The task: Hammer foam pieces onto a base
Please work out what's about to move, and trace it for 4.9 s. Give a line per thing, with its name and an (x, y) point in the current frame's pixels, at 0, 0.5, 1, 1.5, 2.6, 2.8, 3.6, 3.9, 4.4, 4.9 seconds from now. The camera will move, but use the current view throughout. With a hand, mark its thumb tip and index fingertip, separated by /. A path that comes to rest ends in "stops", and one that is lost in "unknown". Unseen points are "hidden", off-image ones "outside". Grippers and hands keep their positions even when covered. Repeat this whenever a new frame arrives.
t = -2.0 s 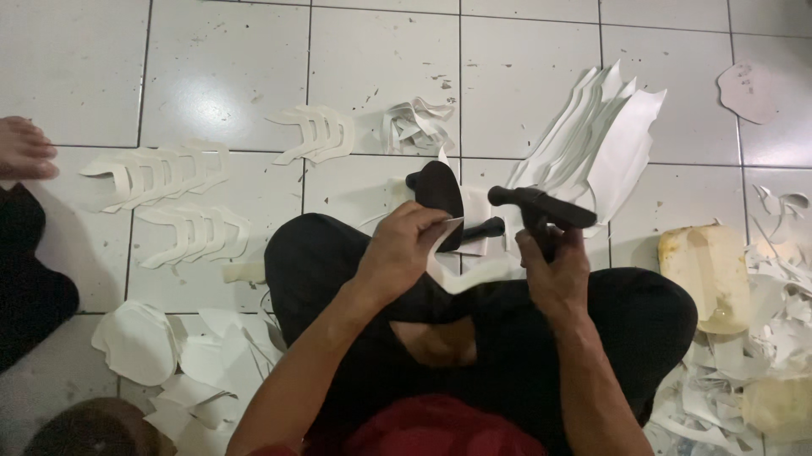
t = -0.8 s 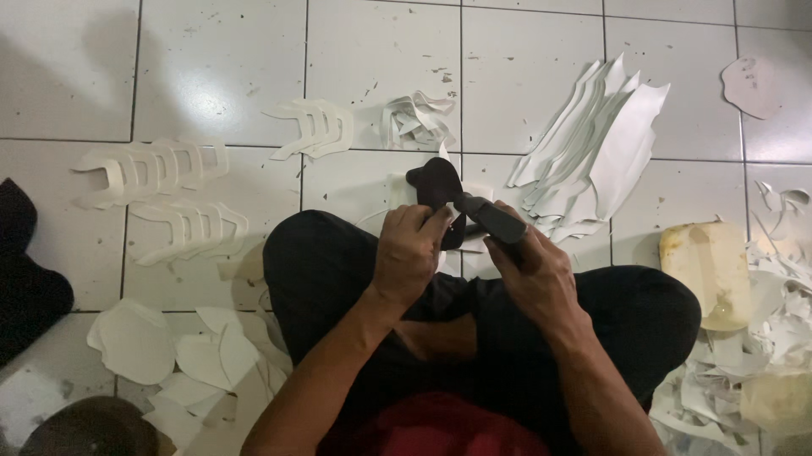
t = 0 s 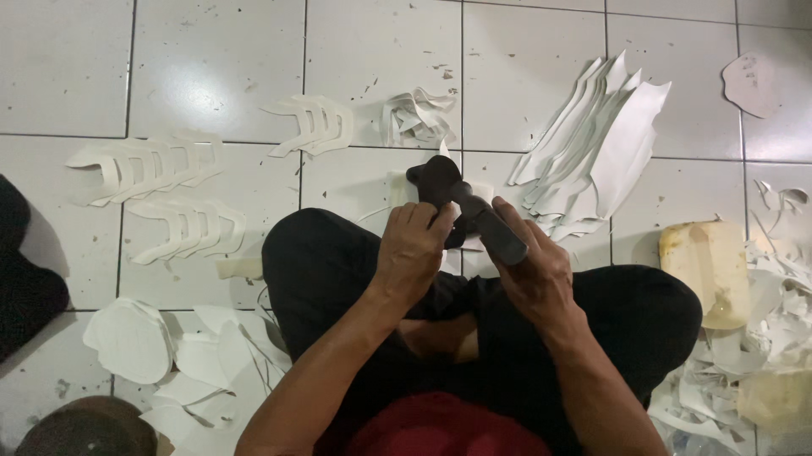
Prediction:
curved white foam strip: (454, 213) (451, 215) (453, 218) (455, 224) (450, 233) (449, 235) (448, 237) (448, 243) (445, 240) (444, 233)
left hand: (446, 218)/(452, 208) (445, 229)/(445, 222) (446, 223)/(449, 220) (457, 215)/(450, 212) (453, 218)/(448, 216) (438, 228)/(441, 223) (455, 214)/(447, 212) (453, 220)/(439, 219) stops
right hand: (496, 241)/(499, 198) (493, 243)/(489, 198) (495, 249)/(495, 204) (495, 231)/(496, 188) (485, 245)/(484, 199) (484, 238)/(485, 203) (493, 245)/(493, 200) (494, 244)/(501, 204) (489, 250)/(488, 203) (478, 256)/(479, 210)

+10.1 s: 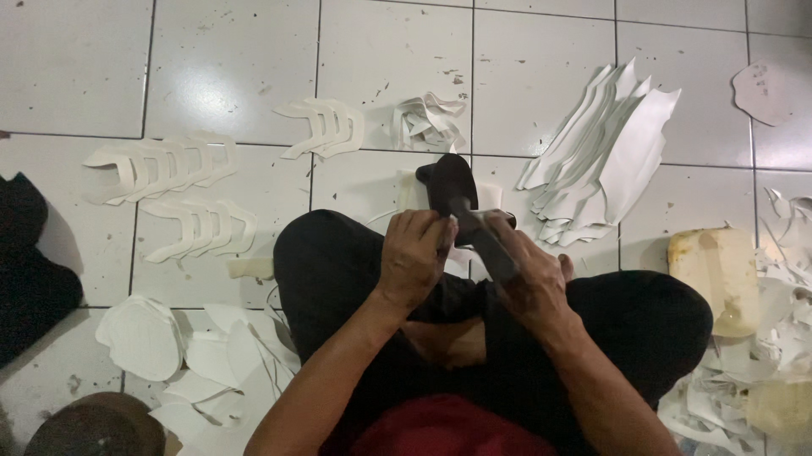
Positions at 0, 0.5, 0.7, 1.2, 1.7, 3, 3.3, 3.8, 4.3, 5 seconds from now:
black cobbler's hammer: (482, 238) (486, 230) (488, 224) (487, 235) (484, 229) (494, 220) (483, 221) (483, 220) (498, 221) (490, 230)
curved white foam strip: (453, 225) (459, 221) (458, 221) (457, 221) (455, 224) (460, 210) (456, 214) (455, 214) (458, 211) (454, 217)
right hand: (494, 257)/(485, 214) (497, 253)/(490, 205) (500, 247)/(495, 208) (494, 253)/(493, 212) (492, 251)/(484, 207) (498, 237)/(499, 202) (491, 242)/(488, 203) (492, 239)/(490, 202) (495, 232)/(502, 193) (493, 243)/(494, 206)

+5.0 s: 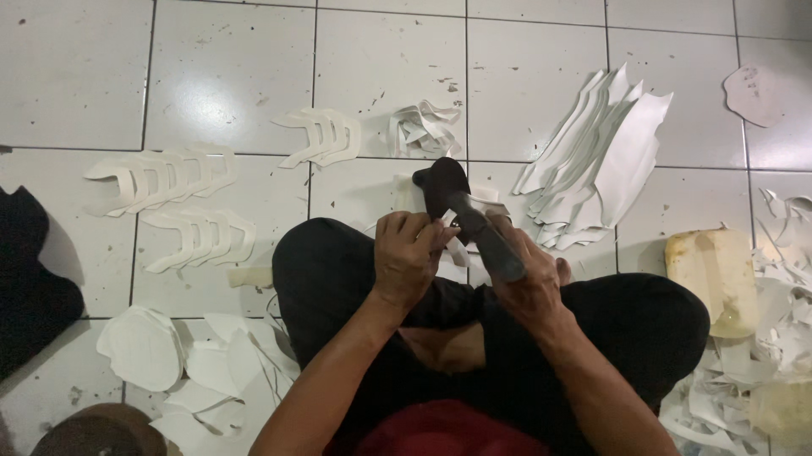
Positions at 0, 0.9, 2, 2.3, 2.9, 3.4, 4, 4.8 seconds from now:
left hand: (455, 228)/(439, 228) (455, 226)/(441, 225) (452, 220)/(441, 221) (452, 219)/(444, 208) (455, 220)/(444, 219) (453, 222)/(444, 220) (453, 221)/(446, 219) (449, 213)/(442, 208)

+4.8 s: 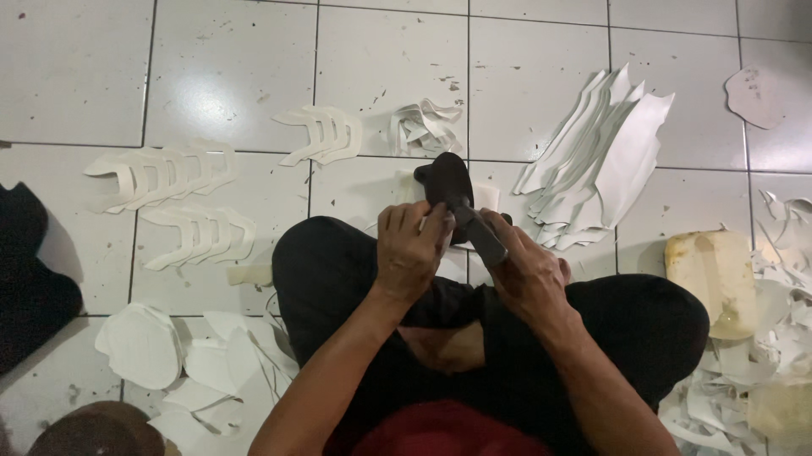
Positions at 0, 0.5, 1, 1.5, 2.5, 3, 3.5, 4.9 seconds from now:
black cobbler's hammer: (477, 232) (482, 228) (481, 236) (488, 228) (474, 233) (480, 222) (478, 231) (491, 222)
left hand: (450, 213)/(443, 208) (456, 223)/(450, 218) stops
right hand: (492, 257)/(482, 209) (490, 253)/(487, 208) (487, 255)/(481, 209) (492, 247)/(492, 207) (489, 255)/(481, 214) (493, 243)/(489, 207) (488, 255)/(481, 212) (500, 242)/(494, 201)

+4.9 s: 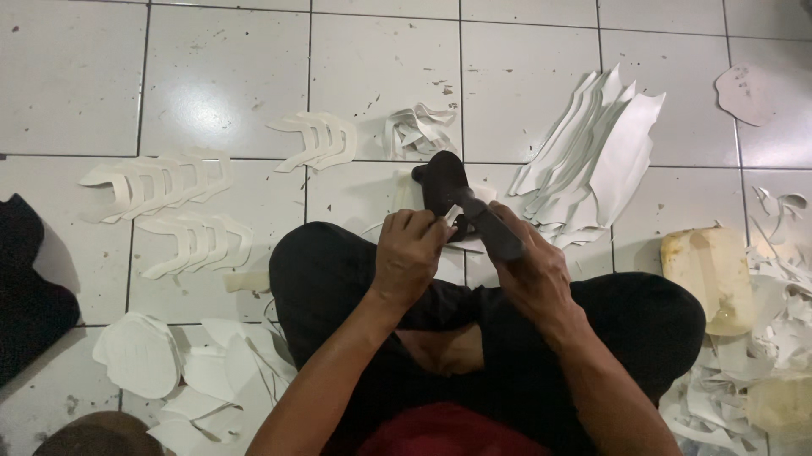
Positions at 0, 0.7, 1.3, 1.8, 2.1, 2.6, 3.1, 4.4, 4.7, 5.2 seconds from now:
black cobbler's hammer: (487, 224) (486, 214) (493, 220) (482, 214) (473, 227) (483, 212) (498, 217) (475, 237) (462, 238) (561, 200)
curved white foam strip: (453, 215) (456, 204) (455, 205) (455, 206) (464, 191) (458, 202) (456, 205) (458, 193) (456, 190) (463, 197)
left hand: (453, 226)/(444, 224) (457, 205)/(449, 207) (457, 215)/(444, 221) (451, 220)/(446, 219) (449, 220)/(440, 225) (455, 208)/(451, 209) (456, 221)/(446, 218) (451, 224)/(440, 231) (443, 223)/(430, 238) (456, 218)/(449, 216)
right hand: (496, 244)/(489, 203) (495, 237)/(493, 195) (489, 230)/(493, 194) (484, 235)/(487, 196) (484, 244)/(479, 210) (492, 239)/(494, 194) (499, 230)/(502, 195) (482, 256)/(475, 214) (481, 263)/(472, 224) (549, 218)/(545, 222)

